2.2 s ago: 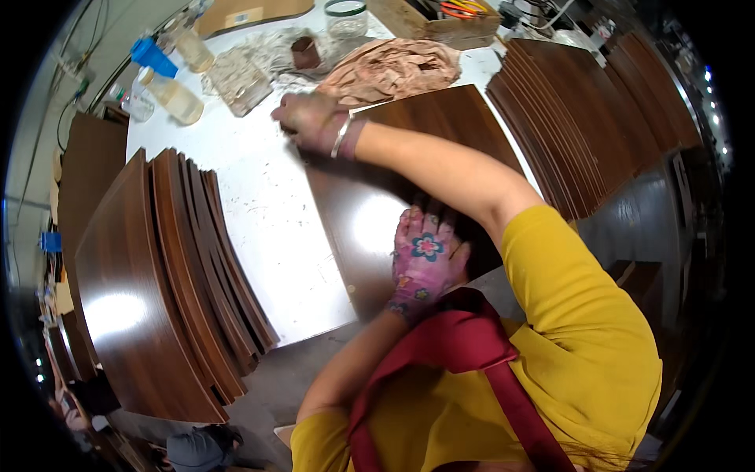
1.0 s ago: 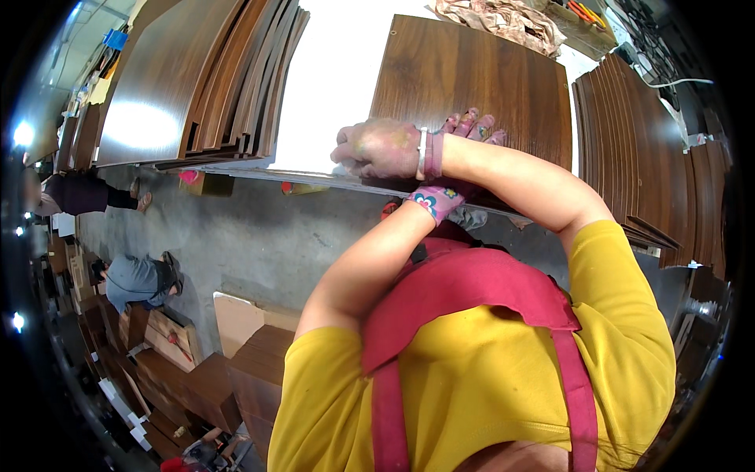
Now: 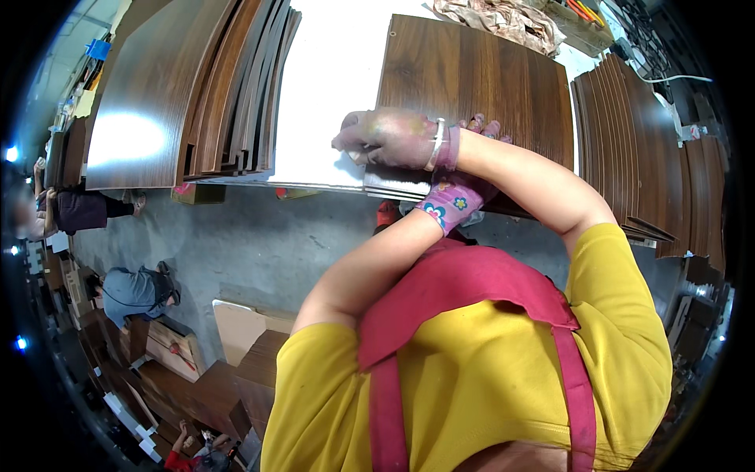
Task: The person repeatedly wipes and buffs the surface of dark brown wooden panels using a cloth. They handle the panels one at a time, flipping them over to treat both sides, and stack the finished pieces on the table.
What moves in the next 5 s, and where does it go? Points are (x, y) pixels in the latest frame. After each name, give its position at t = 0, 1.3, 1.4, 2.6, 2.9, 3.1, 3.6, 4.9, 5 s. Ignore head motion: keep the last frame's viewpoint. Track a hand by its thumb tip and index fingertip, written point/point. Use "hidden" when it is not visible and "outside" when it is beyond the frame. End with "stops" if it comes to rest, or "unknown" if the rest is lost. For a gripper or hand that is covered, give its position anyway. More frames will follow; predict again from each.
small folded beige pad: (356, 157) (413, 7) (408, 7) (562, 78) (546, 131) (541, 129) (542, 127) (538, 136) (534, 142)
large peach cloth rag: (498, 20) (498, 20) (498, 20) (516, 31) (522, 33) (551, 83) (489, 42) (339, 128) (333, 133)
dark brown wooden panel: (474, 104) (473, 113) (474, 111) (496, 114) (500, 115) (485, 117) (482, 119) (467, 118) (463, 128)
left hand: (505, 175)/(505, 143) (472, 114)/(469, 88) (473, 116)/(469, 89) (504, 29)/(502, 6) (526, 35)/(512, 19) (563, 76)/(555, 57) (478, 40)/(478, 30) (352, 152)/(327, 134) (339, 151)/(319, 141)
right hand: (364, 157)/(340, 151) (413, 5)/(413, 2) (406, 4)/(406, 2) (567, 76)/(562, 72) (551, 136)/(546, 126) (547, 133)/(543, 125) (548, 130)/(548, 121) (549, 138)/(540, 122) (548, 143)/(538, 128)

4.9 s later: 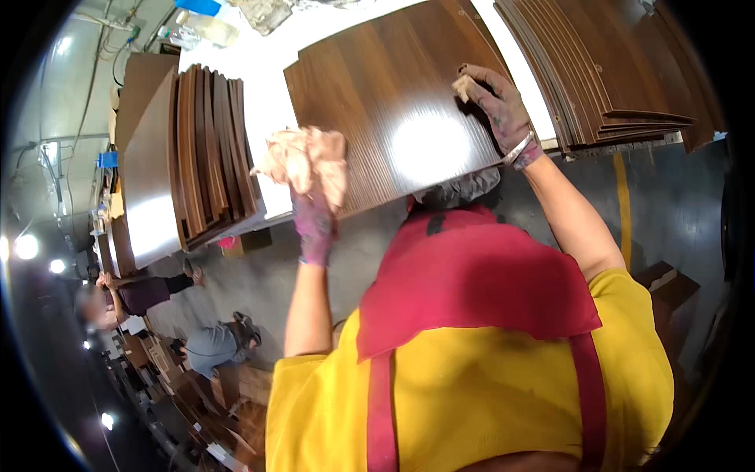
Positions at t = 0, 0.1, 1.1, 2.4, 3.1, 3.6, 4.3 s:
small folded beige pad: (462, 87) (462, 95) (432, 171) (429, 160) (436, 151) (417, 116) (602, 106)
large peach cloth rag: (307, 163) (306, 168) (293, 156) (470, 11) (594, 19) stops
dark brown wooden panel: (395, 106) (397, 117) (426, 110) (426, 110) (426, 110) (398, 82) (417, 102)
left hand: (316, 180)/(298, 172) (308, 183)/(296, 179) (288, 179)/(278, 163) (477, 35)/(472, 12) outside (350, 17)/(342, 25) (418, 189)/(428, 173)
right hand: (470, 84)/(463, 73) (472, 89)/(463, 79) (440, 165)/(429, 152) (426, 172)/(426, 148) (431, 165)/(432, 139) (417, 119)/(415, 103) (624, 113)/(601, 86)

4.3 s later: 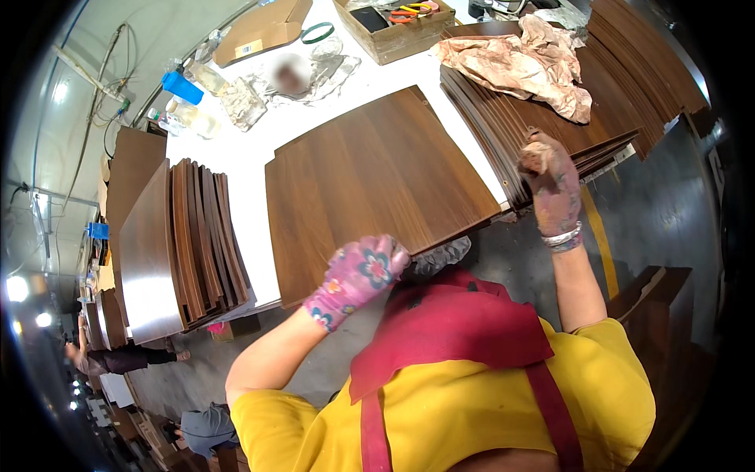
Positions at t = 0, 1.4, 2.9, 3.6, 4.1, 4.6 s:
small folded beige pad: (534, 157) (267, 152) hidden (422, 83) (423, 94) (471, 199)
dark brown wooden panel: (375, 189) (339, 204) (341, 192) (366, 168) (373, 172) (389, 186)
left hand: (384, 265)/(391, 250) (299, 190)/(295, 187) (283, 189)/(289, 188) (330, 176)/(321, 154) (349, 181)/(343, 154) (345, 174)/(337, 150)
right hand: (554, 157)/(532, 137) (263, 154)/(261, 145) (349, 109)/(354, 107) (420, 83)/(421, 77) (422, 96)/(421, 86) (469, 203)/(469, 191)

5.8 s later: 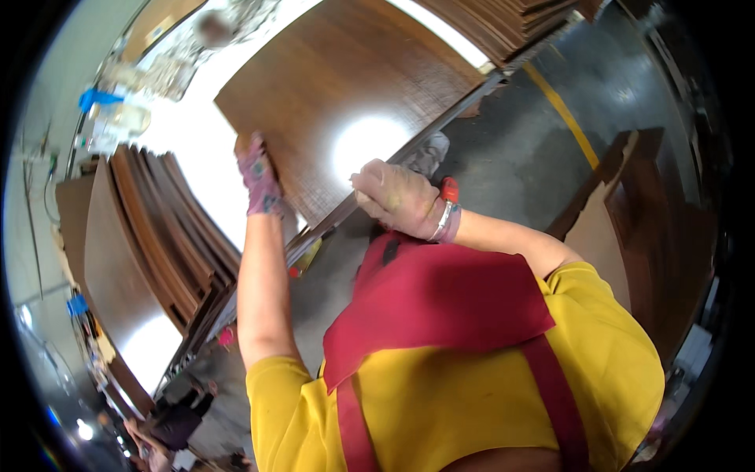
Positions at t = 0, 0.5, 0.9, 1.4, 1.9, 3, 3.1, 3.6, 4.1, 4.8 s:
small folded beige pad: (408, 97) (301, 126) (264, 102) (233, 83) (213, 72) (416, 33) (406, 30) (126, 231) (128, 328) (450, 35)
dark brown wooden panel: (348, 100) (314, 95) (317, 104) (321, 107) (306, 97) (308, 76) (280, 91) (145, 264) (145, 264) (112, 269)
dark brown wooden panel: (457, 72) (457, 72) (457, 72) (457, 72) (457, 72) (457, 72) (457, 72) (457, 72) (457, 72) (341, 84)
left hand: (257, 133)/(246, 131) (334, 168)/(318, 152) (410, 149)/(389, 113) (410, 152)/(389, 124) (404, 150)/(383, 121) (267, 183)/(256, 166) (238, 225)/(221, 211) (142, 377)/(136, 368) (128, 363)/(123, 358) (336, 129)/(317, 100)
right hand: (360, 197)/(354, 183) (295, 146)/(291, 129) (316, 228)/(305, 228) (242, 136)/(235, 140) (213, 72)/(208, 68) (428, 27)/(407, 24) (421, 19)/(395, 16) (127, 214)/(119, 210) (128, 319)/(116, 308) (465, 27)/(443, 31)

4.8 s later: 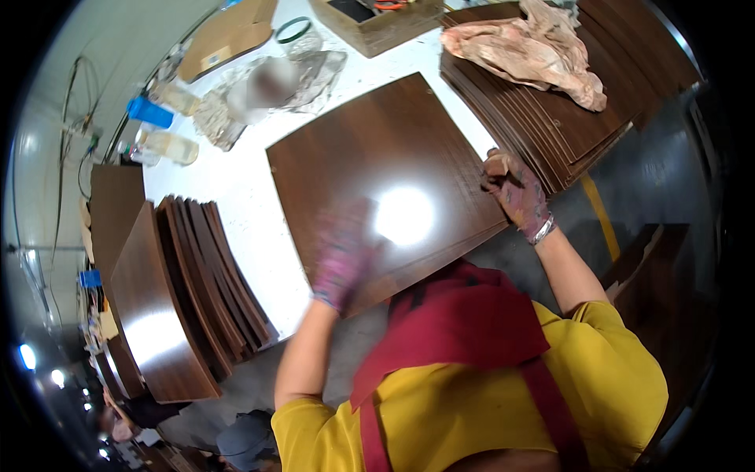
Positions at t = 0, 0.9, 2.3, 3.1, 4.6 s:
small folded beige pad: (495, 165) (465, 211) (267, 149) (301, 132) (463, 131)
dark brown wooden panel: (383, 189) (376, 191) (369, 204) (363, 206) (393, 199)
left hand: (371, 235)/(359, 205) (300, 228)/(274, 221) (314, 205)/(279, 199) (313, 207)/(282, 198) (297, 221)/(278, 215)
right hand: (511, 163)/(490, 156) (471, 207)/(459, 201) (264, 150)/(263, 141) (304, 136)/(302, 127) (461, 128)/(460, 124)

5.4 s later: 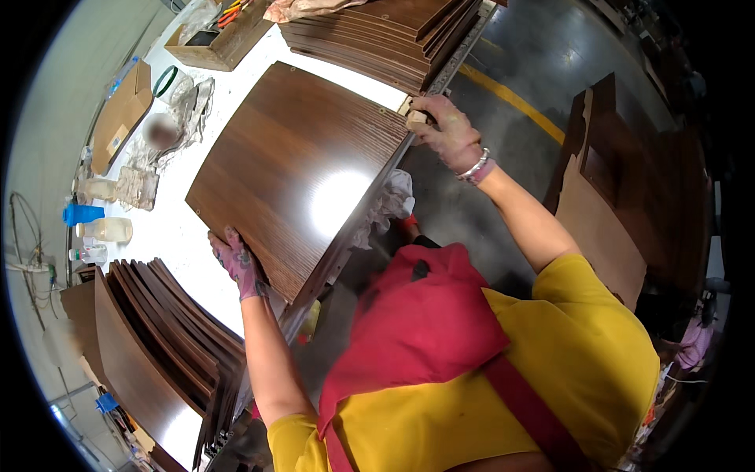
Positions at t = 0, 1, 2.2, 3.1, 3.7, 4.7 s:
small folded beige pad: (415, 120) hidden hidden (289, 133) hidden (341, 67)
dark brown wooden panel: (295, 171) (284, 183) (283, 188) (238, 207) (260, 63) (286, 161)
left hand: (227, 228)/(212, 232) (226, 246)/(216, 241) (368, 218)/(337, 191) (188, 298)/(191, 288) outside (293, 153)/(275, 132)
right hand: (415, 125)/(413, 107) (280, 305)/(268, 293) (189, 200)/(186, 204) (295, 123)/(287, 123) unknown

